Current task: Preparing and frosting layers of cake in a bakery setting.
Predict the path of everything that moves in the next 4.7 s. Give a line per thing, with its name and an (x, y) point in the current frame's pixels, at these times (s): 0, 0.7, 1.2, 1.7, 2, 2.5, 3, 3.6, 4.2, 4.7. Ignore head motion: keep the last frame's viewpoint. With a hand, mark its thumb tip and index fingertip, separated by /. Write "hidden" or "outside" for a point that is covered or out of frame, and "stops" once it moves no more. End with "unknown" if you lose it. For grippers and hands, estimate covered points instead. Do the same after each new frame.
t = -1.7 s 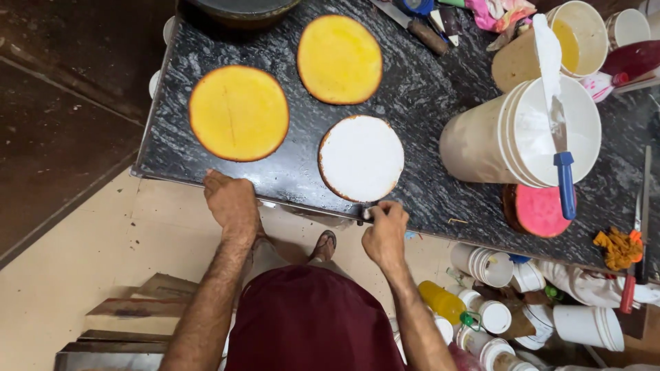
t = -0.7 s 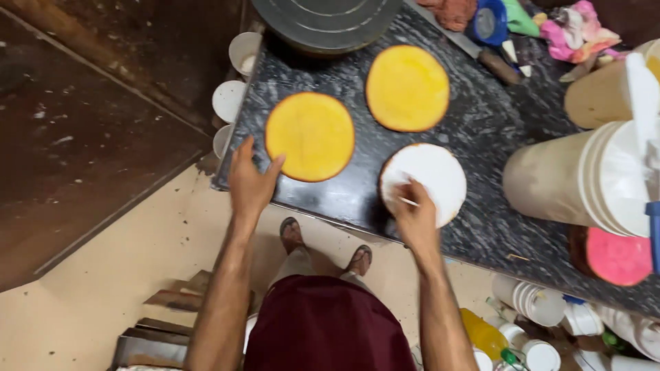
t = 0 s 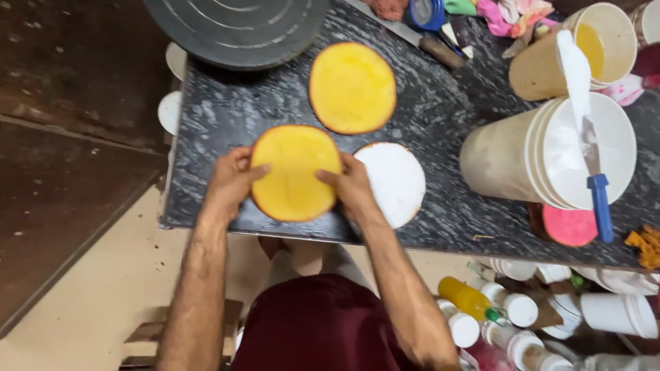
yellow round cake layer: (295, 173) (401, 188) (388, 188) (405, 204) (383, 186) stops
blue-handled icing spatula: (587, 137) (587, 137) (587, 137) (587, 137) (587, 137) (658, 160) (584, 289) (556, 249) (508, 289) (481, 269)
stacked white frosting buckets: (552, 153) (552, 153) (552, 153) (552, 153) (552, 153) (596, 161) (649, 240) (640, 238) stops
left hand: (268, 168)/(265, 153) (374, 173)/(367, 155) (384, 195)/(347, 161) (334, 202)/(316, 177) (338, 198)/(323, 174) (540, 148)/(502, 120) (603, 242)/(582, 210) (602, 225)/(564, 202) (593, 240)/(566, 208) (602, 247)/(579, 211)
right hand: (319, 174)/(325, 158) (422, 201)/(431, 188) (425, 195)/(429, 173) (395, 181)/(381, 164) (482, 208)/(488, 183) (625, 222)/(651, 205) (598, 329)/(593, 295) (536, 280)/(559, 263) (523, 317)/(509, 302) (549, 323)/(545, 301)

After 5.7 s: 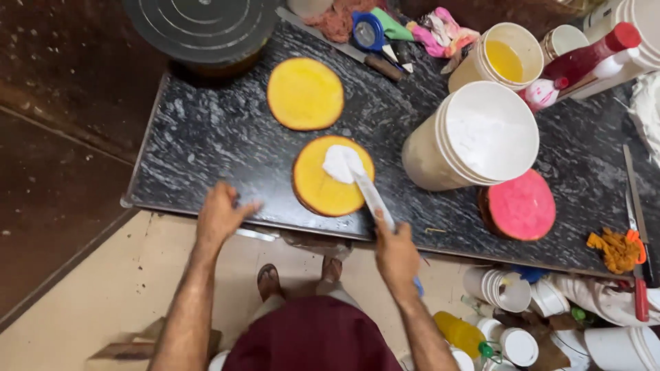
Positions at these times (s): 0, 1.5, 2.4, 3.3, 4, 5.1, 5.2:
blue-handled icing spatula: (375, 204) (391, 198) (345, 234) (404, 219) (449, 193) (498, 135) (498, 135)
left hand: (256, 195)/(233, 189) (257, 217)/(234, 188) (259, 216)/(236, 188) (257, 215)/(237, 190) (258, 217)/(234, 189) (298, 94)/(284, 90) (281, 97)/(274, 92)
right hand: (380, 234)/(377, 209) (387, 218)/(389, 199) (355, 253)/(351, 230) (396, 227)/(392, 206) (461, 211)/(449, 193) (330, 77)/(340, 80) (319, 86)/(327, 89)

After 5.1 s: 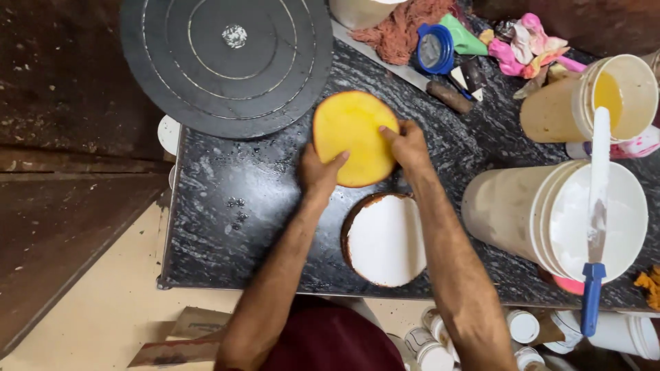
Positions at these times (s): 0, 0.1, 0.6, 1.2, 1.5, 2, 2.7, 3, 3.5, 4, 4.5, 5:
yellow round cake layer: (356, 138) (337, 152) (245, 247) (358, 294) (402, 301) (422, 297) (396, 258) (386, 251) (392, 253) stops
left hand: (345, 155)/(326, 146) (326, 164)/(315, 152) (208, 268)/(219, 243) (318, 298)/(321, 260) (367, 302)/(377, 264) (396, 277)/(415, 256) (375, 259)/(364, 234) (366, 251)/(340, 225) (380, 245)/(355, 207) (424, 275)/(418, 235) (425, 304)/(424, 262) (402, 333)/(403, 288)
right hand: (381, 130)/(391, 128) (368, 141)/(376, 140) (287, 265)/(287, 235) (388, 309)/(390, 268) (435, 306)/(437, 266) (458, 283)/(454, 245) (427, 257)/(435, 238) (437, 251)/(445, 236) (446, 273)/(444, 253) (450, 282)/(444, 263) (482, 324)/(481, 307) outside/(618, 365)

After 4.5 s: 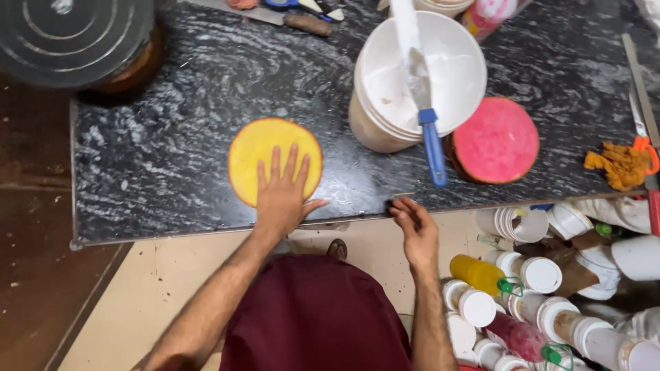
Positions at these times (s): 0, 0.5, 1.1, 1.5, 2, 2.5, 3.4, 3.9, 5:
orange cloth: (619, 165) (619, 165) (612, 166) (618, 195) (599, 243) (565, 242) (573, 242) (567, 242) (613, 305)
left hand: (325, 200)/(307, 157) (318, 237)/(301, 190) (412, 229)/(401, 192) (598, 170)/(610, 167) (645, 217)/(640, 213) (610, 223)/(606, 236) outside outside/(645, 192) (655, 309)/(645, 282)
right hand: (401, 212)/(402, 198) (566, 229)/(570, 217) (631, 167)/outside outside outside outside (597, 262)/(602, 213) (634, 268)/(622, 260) outside

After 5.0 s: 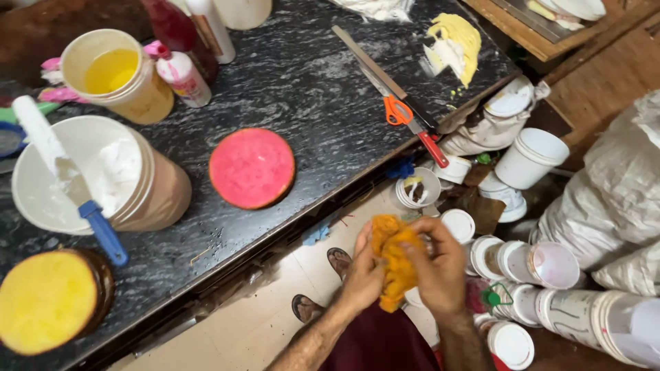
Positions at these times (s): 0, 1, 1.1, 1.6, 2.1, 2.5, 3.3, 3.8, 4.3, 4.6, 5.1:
orange cloth: (394, 258) (412, 257) (410, 246) (399, 238) (412, 211) (405, 239) (399, 220) (369, 199) (357, 150) (357, 150) hidden
left hand: (389, 253)/(389, 229) (442, 295)/(403, 238) (432, 270)/(399, 230) (365, 220)/(385, 225) (395, 240)/(404, 221) (440, 302)/(437, 296) (383, 216)/(387, 195) (363, 214)/(355, 186) (342, 276)/(331, 262) (311, 337)/(306, 328) (338, 362)/(337, 351)
right hand: (401, 249)/(408, 236) (421, 246)/(400, 228) (409, 250)/(401, 227) (379, 252)/(384, 226) (419, 204)/(406, 195) (401, 227)/(394, 224) (396, 226)/(384, 206) (360, 228)/(361, 201) (370, 113)/(379, 117) (344, 231)/(330, 223) (293, 231)/(279, 215)

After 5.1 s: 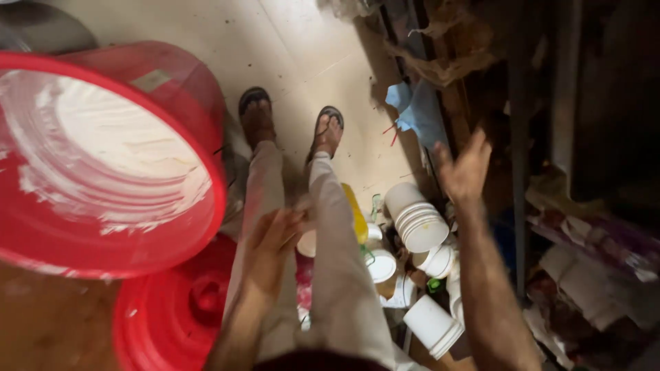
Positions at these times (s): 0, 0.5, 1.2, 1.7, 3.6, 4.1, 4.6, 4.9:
square gold cake board: hidden hidden (336, 164) (338, 169) hidden outside hidden outside
square gold cake board: hidden hidden (495, 148) (473, 144) (589, 270) stops
left hand: (277, 221)/(286, 214) (320, 227)/(324, 221) (340, 207)/(338, 198) (334, 199)/(327, 186) unknown
right hand: (437, 147)/(468, 129) (471, 170)/(479, 172) (465, 176)/(503, 165) (460, 158)/(457, 161) outside outside/(582, 364) unknown

